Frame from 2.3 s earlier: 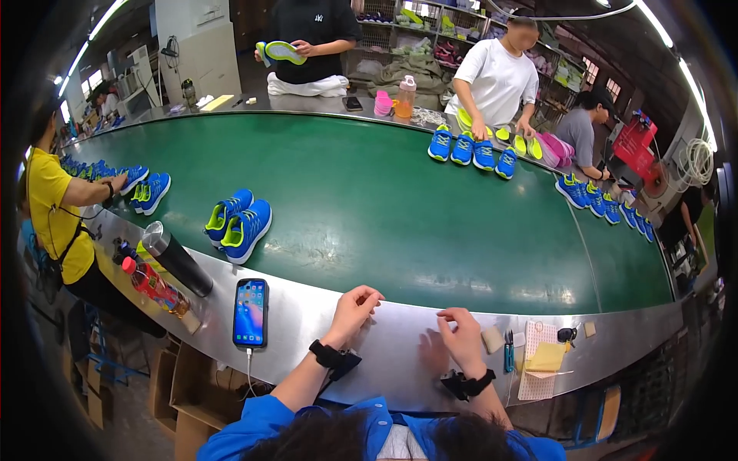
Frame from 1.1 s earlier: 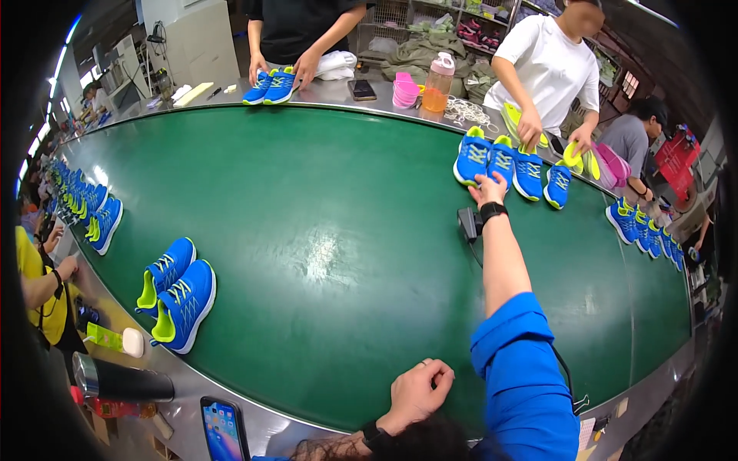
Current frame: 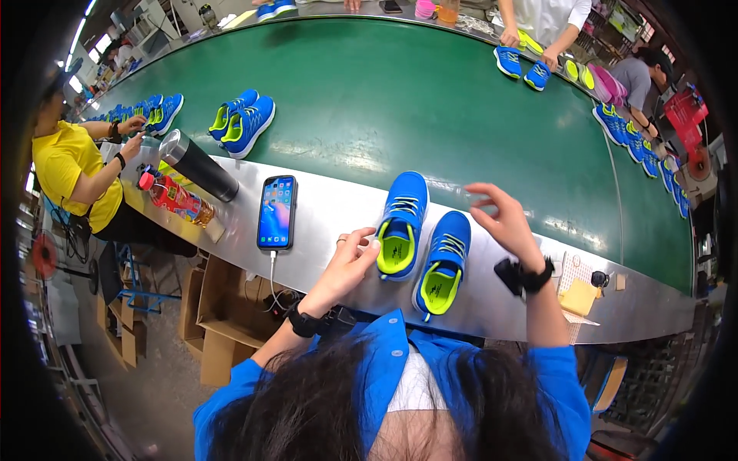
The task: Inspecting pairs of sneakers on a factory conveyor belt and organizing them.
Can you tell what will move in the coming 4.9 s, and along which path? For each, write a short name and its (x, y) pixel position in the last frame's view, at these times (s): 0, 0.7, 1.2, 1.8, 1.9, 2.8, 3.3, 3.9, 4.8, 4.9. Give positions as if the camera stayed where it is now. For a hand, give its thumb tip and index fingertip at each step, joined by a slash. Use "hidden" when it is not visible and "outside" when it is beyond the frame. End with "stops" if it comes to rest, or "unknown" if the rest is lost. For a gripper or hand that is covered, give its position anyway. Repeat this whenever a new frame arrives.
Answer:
blue sneaker with lime lining: (401, 225) (414, 243) (399, 218) (402, 222) (407, 223) (434, 220) (458, 237) (431, 233) (388, 245) (386, 245)
blue sneaker with lime lining: (443, 263) (460, 248) (467, 228) (463, 232) (461, 233) (462, 227) stops
teal and black thread snips: (550, 281) (550, 281) (550, 281) (550, 281) (550, 281) (552, 273) (470, 269) (446, 251) (436, 259) (435, 261)
left hand: (377, 244)/(377, 231) (390, 270)/(400, 254) (363, 266)/(365, 214) (377, 258)/(364, 226) (382, 254)/(367, 228) (423, 256)/(418, 240) (405, 239)/(407, 234) (409, 245)/(412, 259) (409, 260)/(409, 265) (409, 262)/(408, 265)
right hand: (474, 213)/(471, 189) (469, 274)/(459, 259) (482, 267)/(493, 235) (470, 268)/(488, 236) (469, 266)/(488, 236) (554, 271)/(562, 271) (467, 269)/(470, 263) (442, 258)/(455, 243) (440, 266)/(449, 253) (440, 270)/(449, 258)

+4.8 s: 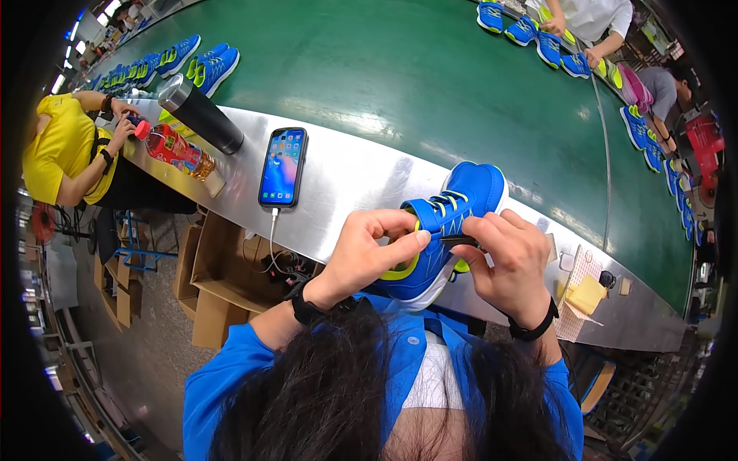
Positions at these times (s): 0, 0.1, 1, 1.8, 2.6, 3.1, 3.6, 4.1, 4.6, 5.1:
blue sneaker with lime lining: (438, 230) (438, 231) (430, 211) (435, 210) (431, 205) (429, 181) (437, 186) (442, 192) (409, 172) (409, 193)
teal and black thread snips: (460, 240) (458, 242) (472, 233) (460, 224) (488, 208) (469, 241) (464, 252) (464, 257) (531, 224) (538, 241)
left hand: (424, 236)/(423, 241) (424, 238)/(422, 240) (415, 219)/(414, 223) (416, 219)/(414, 230) (417, 223)/(411, 228) (411, 240)/(406, 228) (406, 240)/(409, 231) (410, 241)/(420, 234) (408, 225)/(403, 215) (440, 246)/(434, 222)
right hand: (458, 246)/(470, 233) (457, 250)/(468, 238) (454, 242)/(470, 225) (448, 233)/(460, 217) (481, 224)/(491, 206) (441, 244)/(471, 230) (436, 256)/(464, 240) (442, 258)/(467, 246) (522, 229)/(532, 219) (482, 254)/(485, 237)

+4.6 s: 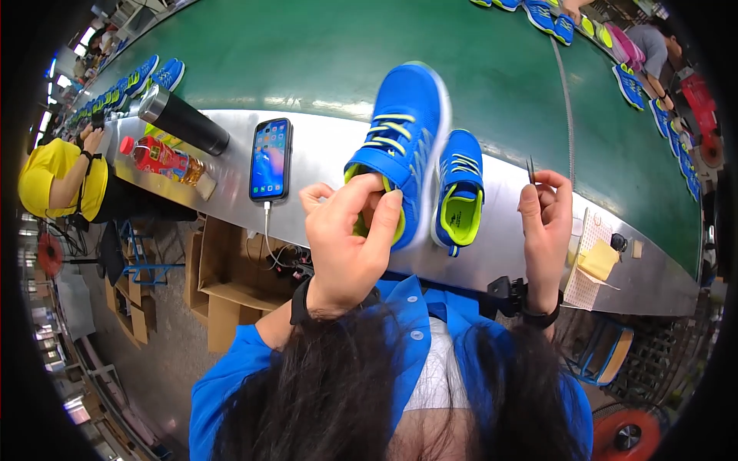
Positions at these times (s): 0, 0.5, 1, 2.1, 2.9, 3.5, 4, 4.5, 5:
blue sneaker with lime lining: (400, 148) (406, 169) (343, 102) (237, 58) stops
blue sneaker with lime lining: (459, 189) (459, 189) (394, 125) (274, 43) stops
blue sneaker with lime lining: hidden hidden outside outside (471, 6) (488, 94) (440, 157) (456, 168) (452, 164)
blue sneaker with lime lining: hidden hidden outside outside (446, 16) (545, 132) (488, 177) (508, 179) (524, 178)
teal and black thread snips: (533, 182) (573, 216) stops
left hand: (396, 198)/(389, 188) (440, 218)/(430, 194) (361, 121)/(345, 117) (446, 69)/(454, 80) (444, 77)/(443, 80) (416, 68)/(430, 72) (432, 183)/(409, 169) (440, 211)/(449, 189) (422, 217)/(423, 160)
right hand: (524, 188)/(534, 177) (487, 222)/(488, 205) (503, 224)/(501, 204) (499, 38)/(505, 35) (480, 39)/(483, 28) (561, 104)/(540, 77) (513, 189)/(521, 166) (516, 214)/(505, 199) (534, 225)/(547, 179)

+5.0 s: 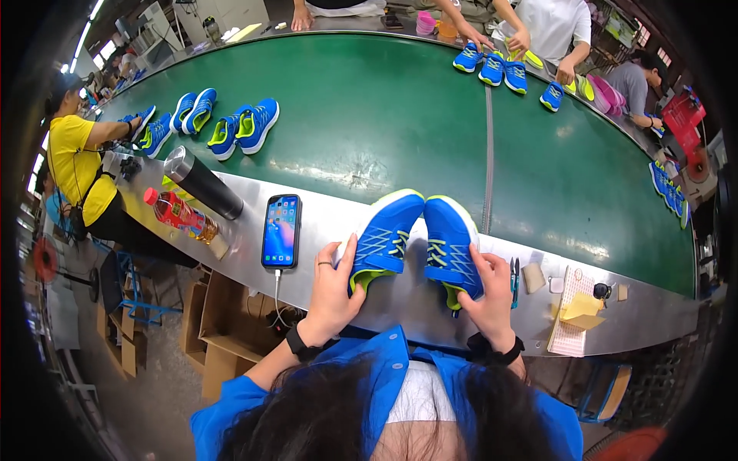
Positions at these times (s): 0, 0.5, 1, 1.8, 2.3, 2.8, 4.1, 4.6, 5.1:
blue sneaker with lime lining: (384, 239) (394, 253) (405, 249) (359, 172) (248, 121) stops
blue sneaker with lime lining: (453, 248) (452, 257) (441, 261) (390, 199) (271, 125) stops
left hand: (357, 283)/(354, 237) (376, 293)/(368, 248) (382, 286)/(380, 257) (359, 236)/(352, 199) (412, 217)/(412, 194) (431, 246)/(433, 241) (435, 185)/(444, 188) (440, 199)/(450, 203) (439, 198)/(450, 204)
right hand: (465, 290)/(473, 248) (460, 296)/(469, 258) (459, 290)/(462, 269) (486, 275)/(485, 263) (517, 287)/(529, 275) (541, 286)/(551, 283) (457, 194)/(448, 202) (457, 204)/(450, 211) (454, 207)/(447, 213)

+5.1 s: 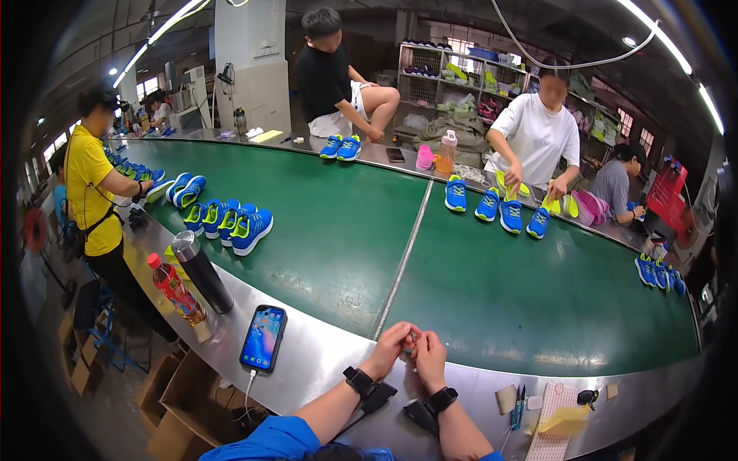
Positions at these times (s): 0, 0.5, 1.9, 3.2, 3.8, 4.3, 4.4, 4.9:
blue sneaker with lime lining: (488, 205) (488, 205) (488, 205) (488, 205) (437, 181) (466, 296) (464, 298) (452, 316)
blue sneaker with lime lining: (455, 194) (455, 194) (455, 194) (455, 194) (422, 185) (505, 337) (500, 337) (487, 333)
left hand: (405, 326)/(417, 332) (405, 326)/(416, 332) (410, 328)/(418, 333) (414, 274)/(424, 282) (423, 283)/(431, 292) (435, 275)/(437, 267) (451, 291)/(453, 284) (435, 328)/(446, 322)
right hand: (422, 335)/(415, 340) (421, 336)/(416, 341) (425, 336)/(419, 342) (446, 197)/(446, 194) (449, 212)/(462, 209) (521, 305)/(529, 295) (519, 326)/(525, 329) (491, 350)/(487, 338)

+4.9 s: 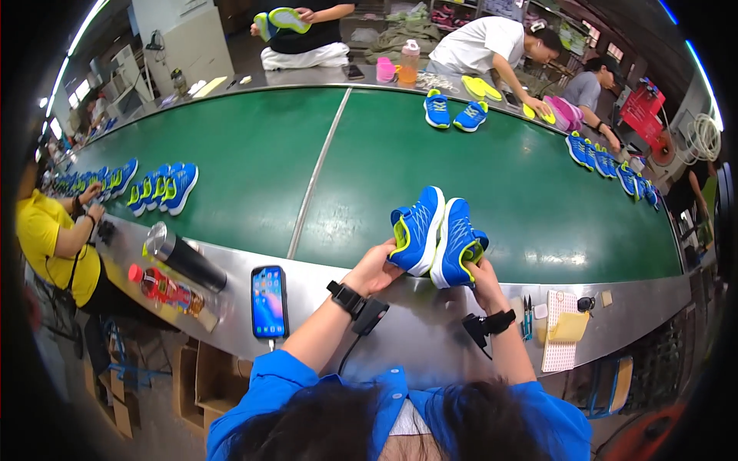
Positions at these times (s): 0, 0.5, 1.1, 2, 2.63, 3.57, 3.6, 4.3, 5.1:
blue sneaker with lime lining: (417, 230) (371, 287) (378, 308) (401, 298) (262, 186) (235, 192) stops
blue sneaker with lime lining: (457, 243) (443, 289) (437, 307) (437, 304) (297, 194) (264, 200) stops
left hand: (402, 245)/(412, 236) (361, 330)/(349, 286) (369, 339)/(354, 303) (434, 358)/(434, 334) (285, 224)/(262, 197) (408, 278)/(410, 282) (407, 277)/(409, 279) (414, 252)/(413, 258) (424, 254)/(424, 260)
right hand: (463, 260)/(458, 249) (460, 317)/(468, 274) (451, 332)/(460, 299) (442, 326)/(453, 305) (438, 332)/(437, 318) (408, 285)/(407, 286) (407, 282)/(405, 284) (420, 279)/(418, 275) (427, 276)/(431, 256)

